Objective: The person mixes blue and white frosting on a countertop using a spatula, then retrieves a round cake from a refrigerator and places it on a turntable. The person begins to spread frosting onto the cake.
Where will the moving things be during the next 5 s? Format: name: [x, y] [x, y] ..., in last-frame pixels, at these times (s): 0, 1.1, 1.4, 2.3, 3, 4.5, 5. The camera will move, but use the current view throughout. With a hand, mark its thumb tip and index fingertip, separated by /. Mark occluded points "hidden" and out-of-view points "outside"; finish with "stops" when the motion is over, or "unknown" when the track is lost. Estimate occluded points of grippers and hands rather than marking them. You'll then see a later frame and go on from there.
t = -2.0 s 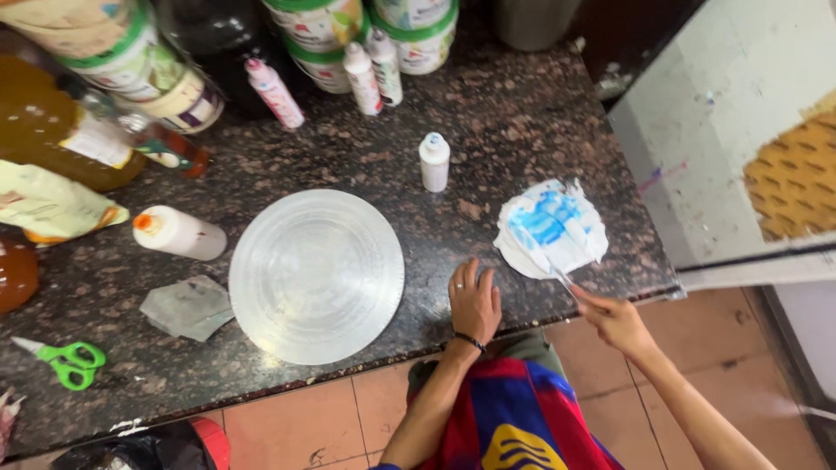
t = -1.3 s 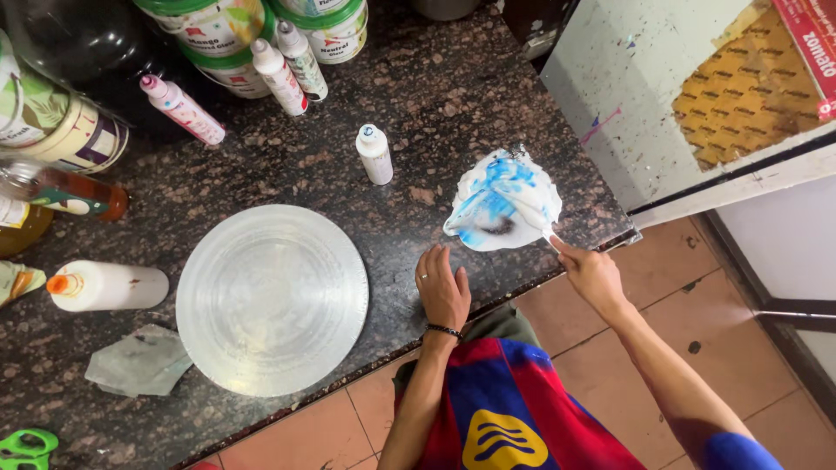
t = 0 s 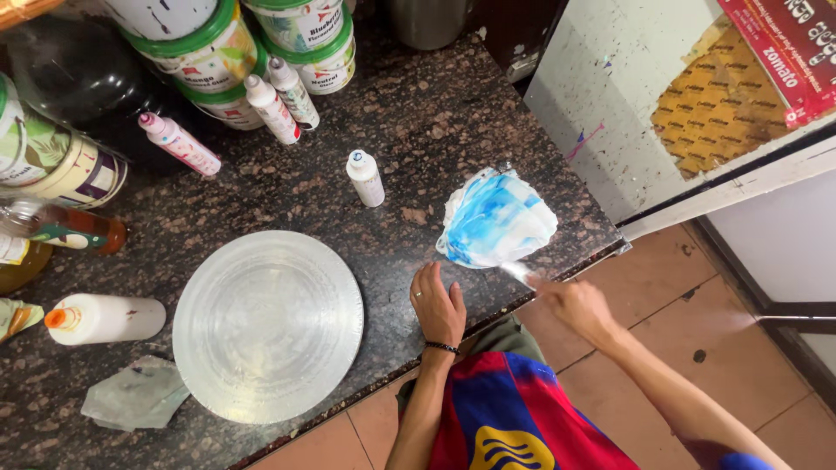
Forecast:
white-handled icing spatula: [509, 268] [504, 270] [540, 247] [524, 228] [502, 265] [496, 262] [488, 278]
right hand: [553, 288]/[540, 271] [562, 305]/[540, 279] [552, 278]/[552, 265] [559, 255]/[547, 238] [547, 296]/[529, 277] [549, 293]/[522, 267] [532, 304]/[519, 284]

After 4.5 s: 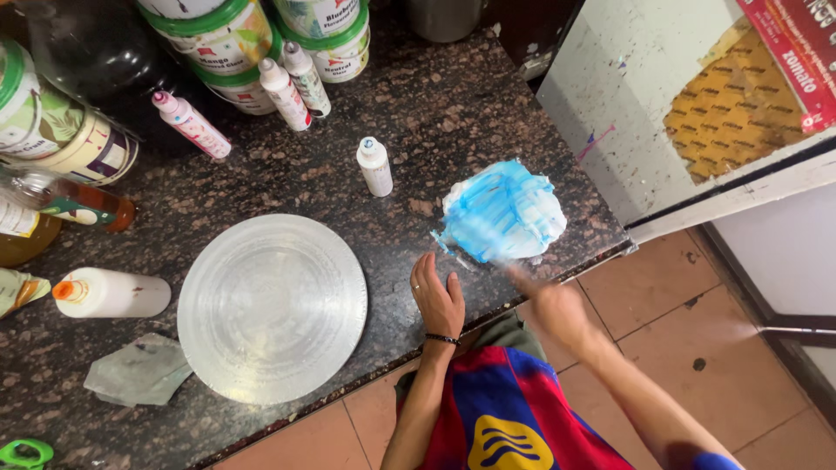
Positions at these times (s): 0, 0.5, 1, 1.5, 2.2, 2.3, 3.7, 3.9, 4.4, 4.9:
white-handled icing spatula: [498, 257] [489, 273] [575, 205] [550, 191] [531, 236] [522, 251] [517, 255] [535, 242] [479, 254] [492, 261]
right hand: [551, 289]/[524, 262] [534, 300]/[520, 279] [592, 257]/[589, 233] [572, 222]/[566, 200] [550, 273]/[541, 262] [542, 273]/[539, 263] [549, 277]/[542, 263] [547, 286]/[536, 263] [521, 295]/[504, 265] [549, 305]/[526, 278]

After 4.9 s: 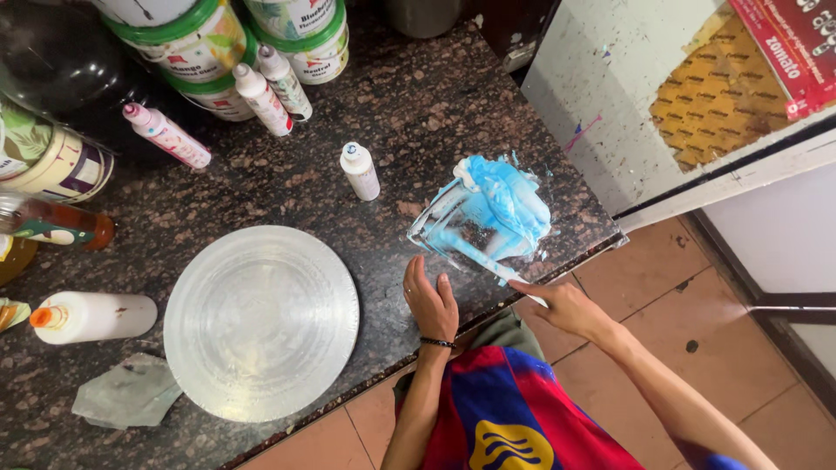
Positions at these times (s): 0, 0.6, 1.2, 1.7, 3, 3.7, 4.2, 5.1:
white-handled icing spatula: [487, 262] [447, 262] [513, 227] [508, 253] [512, 258] [476, 264] [472, 203] [541, 250]
right hand: [546, 305]/[522, 279] [509, 310]/[495, 290] [549, 248]/[527, 230] [535, 271]/[527, 251] [531, 291]/[520, 273] [529, 287]/[515, 266] [500, 266]/[490, 238] [548, 289]/[545, 286]

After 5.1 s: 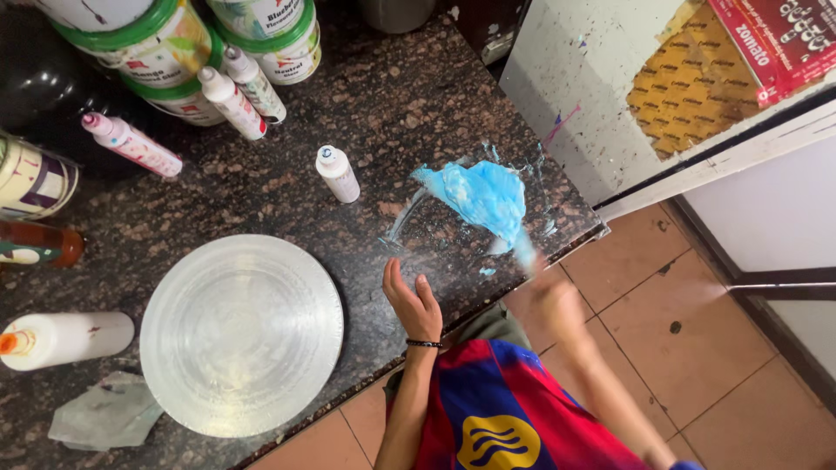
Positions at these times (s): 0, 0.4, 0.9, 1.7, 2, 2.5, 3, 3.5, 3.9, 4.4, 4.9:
white-handled icing spatula: [522, 248] [540, 185] [489, 232] [479, 259] [497, 248] [492, 237] [495, 241] [493, 251] [497, 252] [510, 233] [508, 251]
left hand: [422, 277]/[398, 259] [421, 279]/[398, 262] [421, 279]/[399, 262] [419, 277]/[397, 260] [420, 276]/[398, 259] [422, 276]/[404, 261] [565, 266]/[566, 241] outside [456, 253]/[461, 240] [402, 271]/[397, 258] [409, 272]/[404, 260]
right hand: [531, 286]/[528, 283] [563, 229]/[558, 207] [522, 260]/[509, 237] [510, 280]/[499, 263] [525, 288]/[508, 267] [535, 247]/[529, 229] [513, 282]/[507, 264] [511, 284]/[504, 262] [519, 286]/[511, 262] [530, 253]/[525, 231] [533, 274]/[523, 257]

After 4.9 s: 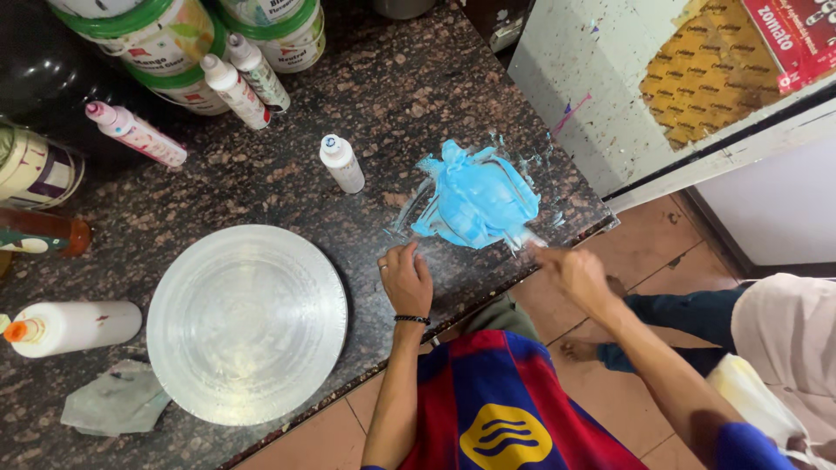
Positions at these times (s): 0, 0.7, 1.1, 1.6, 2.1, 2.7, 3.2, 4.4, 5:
white-handled icing spatula: [517, 235] [488, 249] [513, 244] [529, 240] [499, 248] [471, 262] [497, 261] [512, 221] [520, 223]
left hand: [418, 255]/[413, 244] [418, 254]/[411, 240] [417, 254]/[410, 240] [418, 255]/[410, 240] [417, 255]/[410, 241] [416, 255]/[410, 240] [418, 255]/[410, 241] [414, 254]/[395, 239] [411, 254]/[394, 239]
right hand: [543, 258]/[533, 241] [527, 284]/[506, 261] [540, 277]/[531, 264] [557, 273]/[546, 256] [533, 271]/[523, 258] [514, 280]/[500, 264] [537, 295]/[520, 273] [552, 240]/[533, 223] [540, 268]/[526, 253]

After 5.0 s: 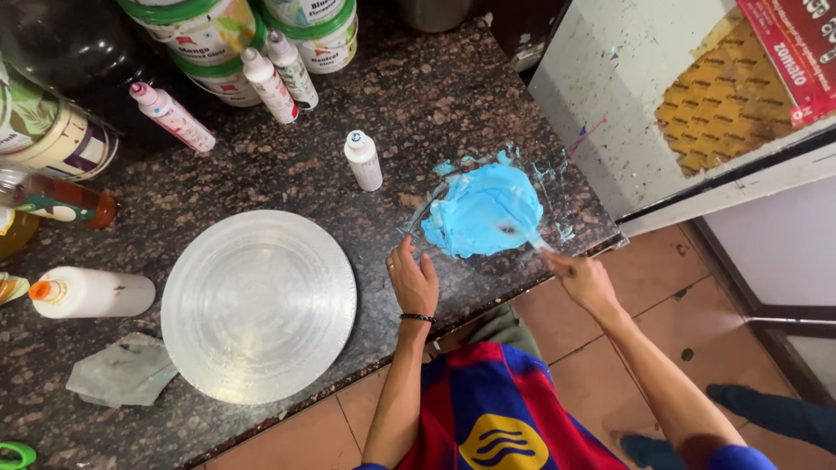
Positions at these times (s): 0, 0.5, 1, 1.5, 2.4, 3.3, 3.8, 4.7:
white-handled icing spatula: [533, 236] [486, 255] [493, 270] [554, 215] [507, 240] [527, 243] [453, 246] [551, 202]
left hand: [424, 256]/[409, 239] [423, 255]/[396, 235] [423, 254]/[399, 235] [425, 254]/[403, 235] [425, 255]/[403, 236] [423, 255]/[402, 237] [411, 256]/[388, 240] [417, 255]/[397, 238]
right hand: [549, 281]/[536, 266] [518, 288]/[501, 263] [534, 289]/[524, 278] [570, 271]/[570, 243] [536, 258]/[523, 240] [538, 274]/[532, 257] [501, 298]/[483, 268] [592, 251]/[576, 221]

